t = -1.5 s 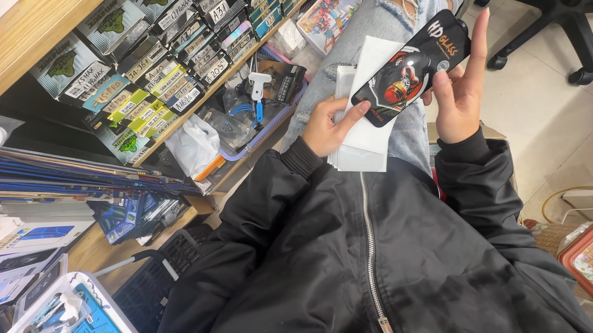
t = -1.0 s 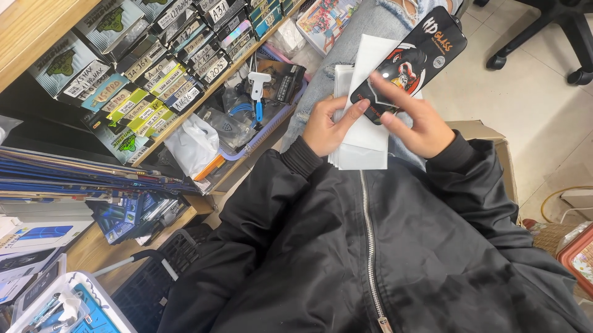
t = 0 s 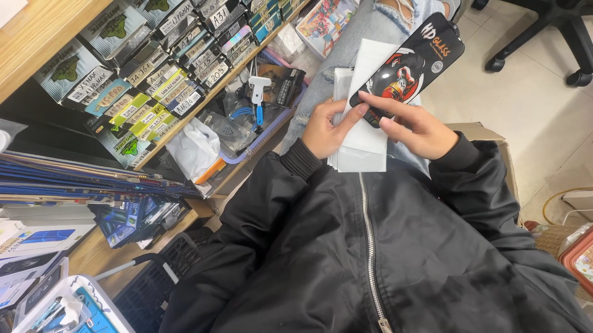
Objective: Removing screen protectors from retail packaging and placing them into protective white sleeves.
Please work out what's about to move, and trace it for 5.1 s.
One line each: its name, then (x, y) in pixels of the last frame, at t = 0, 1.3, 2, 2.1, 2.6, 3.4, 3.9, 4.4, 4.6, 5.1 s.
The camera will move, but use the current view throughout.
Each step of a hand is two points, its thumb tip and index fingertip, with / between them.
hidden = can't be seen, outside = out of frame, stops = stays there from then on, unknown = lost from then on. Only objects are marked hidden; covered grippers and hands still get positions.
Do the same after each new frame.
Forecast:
black HD Glass screen protector: (408, 70) (408, 71) (407, 74) (406, 77) (405, 66) (393, 59) (399, 59) (404, 70) (393, 81) (396, 86)
white protective sleeve: (366, 98) (368, 98) (368, 96) (369, 97) (367, 92) (360, 88) (364, 88) (361, 95) (355, 98) (353, 120)
left hand: (364, 108)/(353, 126) (367, 109)/(368, 120) (367, 108)/(359, 124) (368, 108)/(360, 125) (363, 104)/(348, 124) (358, 96)/(358, 113) (359, 99)/(344, 121) (373, 116)/(372, 110) (354, 102)/(355, 118) (356, 101)/(352, 122)
right hand: (384, 122)/(363, 96) (420, 81)/(423, 41) (426, 76)/(426, 40) (435, 66)/(452, 25) (376, 124)/(362, 90) (388, 111)/(378, 79) (416, 74)/(461, 32) (410, 82)/(399, 81) (401, 85)/(395, 81) (399, 89)/(395, 84)

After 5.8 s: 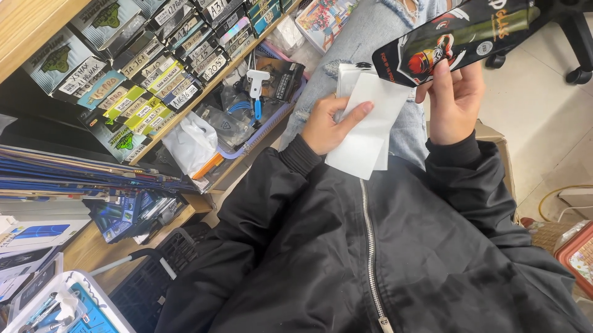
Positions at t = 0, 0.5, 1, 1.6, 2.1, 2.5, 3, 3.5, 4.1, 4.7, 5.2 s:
black HD Glass screen protector: (454, 39) (405, 62) (395, 71) (387, 77) hidden hidden hidden hidden hidden hidden hidden
white protective sleeve: (367, 126) (366, 130) (365, 129) (368, 124) (381, 111) (429, 77) (474, 142) (442, 166) (436, 162) hidden hidden
stack of white sleeved screen protectors: (350, 104) (351, 101) (350, 100) (348, 100) (351, 106) (364, 116) (369, 115) (373, 111) (374, 111) (369, 119) (356, 117)
left hand: (369, 107)/(366, 121) (370, 109)/(378, 103) (367, 108)/(374, 109) (364, 107)/(373, 105) (369, 110)/(369, 116) (366, 102)/(379, 105) (373, 102)/(386, 99) (377, 99)/(390, 97) (376, 102)/(391, 95) (372, 108)/(384, 100) (379, 114)/(384, 86)
right hand: (441, 62)/(441, 46) (404, 80)/(437, 34) (401, 85)/(425, 53) (390, 97)/(404, 67) (400, 92)/(410, 69) (440, 73)/(465, 45) (489, 138)/(498, 141) (440, 175)/(451, 174) (459, 147)/(469, 146) (394, 81)/(395, 62) (391, 89)/(397, 62)

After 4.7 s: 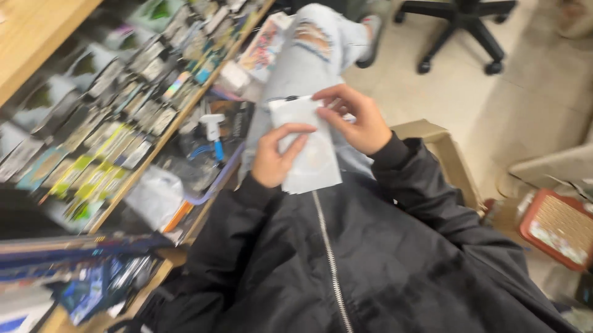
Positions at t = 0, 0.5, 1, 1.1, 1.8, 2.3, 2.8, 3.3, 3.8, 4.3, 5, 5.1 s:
stack of white sleeved screen protectors: (305, 145) (291, 147) (290, 146) (290, 145) (299, 138) (300, 138) (298, 143) stops
black HD Glass screen protector: hidden hidden hidden hidden hidden (348, 87) (413, 71) (331, 103) (324, 100) (323, 95) (330, 99) (329, 100)
white protective sleeve: (307, 144) (311, 143) (316, 130) (316, 132) (325, 136) (329, 134) (323, 123) (316, 132) (309, 124) (307, 121) (317, 130) (316, 132)
left hand: (305, 136)/(314, 127) (310, 141)/(309, 116) (315, 146)/(305, 122) (316, 148)/(308, 122) (323, 154)/(322, 140) (320, 151)/(321, 140) (309, 139)/(315, 137) (308, 143)/(314, 143) (301, 134)/(306, 147) (297, 133)/(301, 146) (310, 142)/(316, 145) (311, 142)/(318, 142)
right hand: (318, 110)/(315, 93) (319, 116)/(318, 93) (328, 102)/(332, 84) (330, 103)/(329, 90) (350, 98)/(347, 103) (361, 86)/(355, 83) (447, 60)/(435, 37) (352, 87)/(342, 84) (349, 93)/(351, 58) (319, 132)/(291, 119) (343, 95)/(356, 60) (342, 96)/(353, 62)

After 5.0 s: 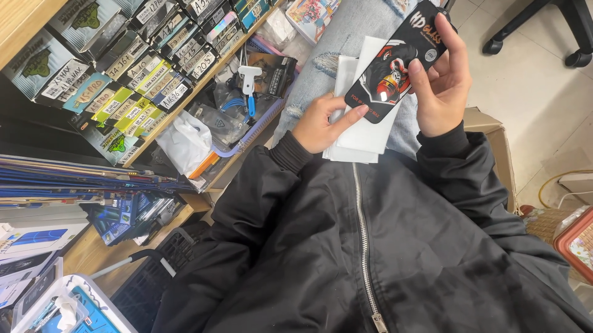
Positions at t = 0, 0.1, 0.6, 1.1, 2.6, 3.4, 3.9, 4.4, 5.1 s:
black HD Glass screen protector: (397, 63) (396, 64) (397, 62) (396, 63) (397, 61) (399, 67) (400, 66) (393, 48) (386, 42)
white protective sleeve: (372, 97) (372, 100) (370, 99) (367, 100) (368, 98) (368, 99) (368, 98) (361, 86) (358, 80)
left hand: (363, 110)/(366, 114) (363, 110)/(369, 112) (361, 109)/(352, 125) (360, 108)/(368, 112) (359, 108)/(351, 122) (360, 109)/(339, 125) (360, 109)/(338, 125) (355, 102)/(347, 117) (352, 93)/(352, 108)
right hand: (413, 60)/(440, 19) (412, 61)/(436, 21) (416, 65)/(405, 36) (398, 83)/(369, 76) (436, 50)/(460, 4) (414, 64)/(431, 17) (421, 59)/(436, 14) (367, 116)/(350, 89) (390, 90)/(386, 51)

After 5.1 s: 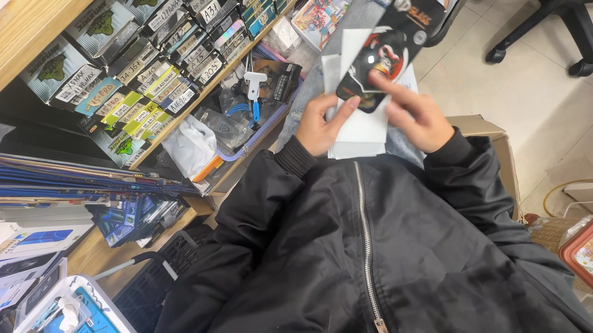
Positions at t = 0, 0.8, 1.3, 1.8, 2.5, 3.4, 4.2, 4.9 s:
black HD Glass screen protector: (391, 50) (395, 55) (403, 69) (403, 62) (393, 54) (401, 69) (390, 52) (403, 62)
white protective sleeve: (363, 87) (366, 91) (372, 99) (369, 95) (364, 89) (369, 98) (362, 87) (368, 96)
left hand: (357, 100)/(357, 114) (358, 105)/(345, 124) (364, 112)/(335, 128) (365, 107)/(361, 121) (355, 102)/(337, 122) (362, 113)/(355, 125) (349, 101)/(351, 113) (361, 109)/(336, 126)
right hand: (395, 96)/(391, 59) (382, 116)/(369, 85) (423, 75)/(458, 23) (395, 102)/(381, 78) (379, 117)/(361, 94) (379, 116)/(368, 84) (372, 124)/(357, 95) (412, 79)/(406, 73)

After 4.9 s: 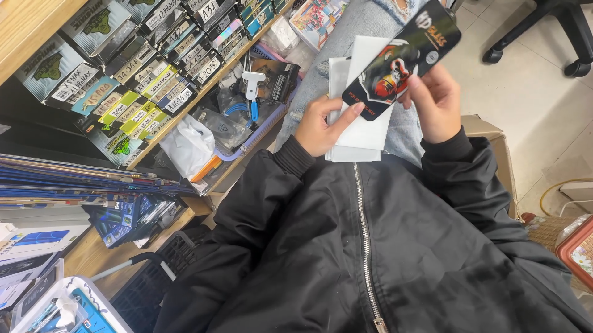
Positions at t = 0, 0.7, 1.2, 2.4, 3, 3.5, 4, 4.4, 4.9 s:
stack of white sleeved screen protectors: (345, 111) (335, 104) (349, 98) (349, 95) (346, 95) (348, 96) (343, 98) (345, 104) (350, 110)
black HD Glass screen protector: (401, 60) (404, 69) (462, 42) (436, 51) (393, 79) (408, 63) (389, 71) hidden hidden
white protective sleeve: (367, 94) (357, 115) (370, 128) (364, 138) (362, 138) (371, 127) (369, 122) (377, 105) (390, 94)
left hand: (360, 107)/(335, 125) (345, 97)/(349, 112) (363, 111)/(366, 111) (364, 111)/(364, 117) (368, 108)/(355, 123) (367, 116)/(356, 122) (362, 108)/(358, 118) (363, 112)/(363, 117) (363, 112)/(364, 113)
right hand: (411, 77)/(405, 71) (406, 79)/(402, 84) (454, 58)/(441, 62) (434, 66)/(427, 56) (382, 92)/(381, 96) (407, 75)/(448, 25) (388, 97)/(407, 56) (399, 85)/(410, 65) (402, 89)/(407, 58)

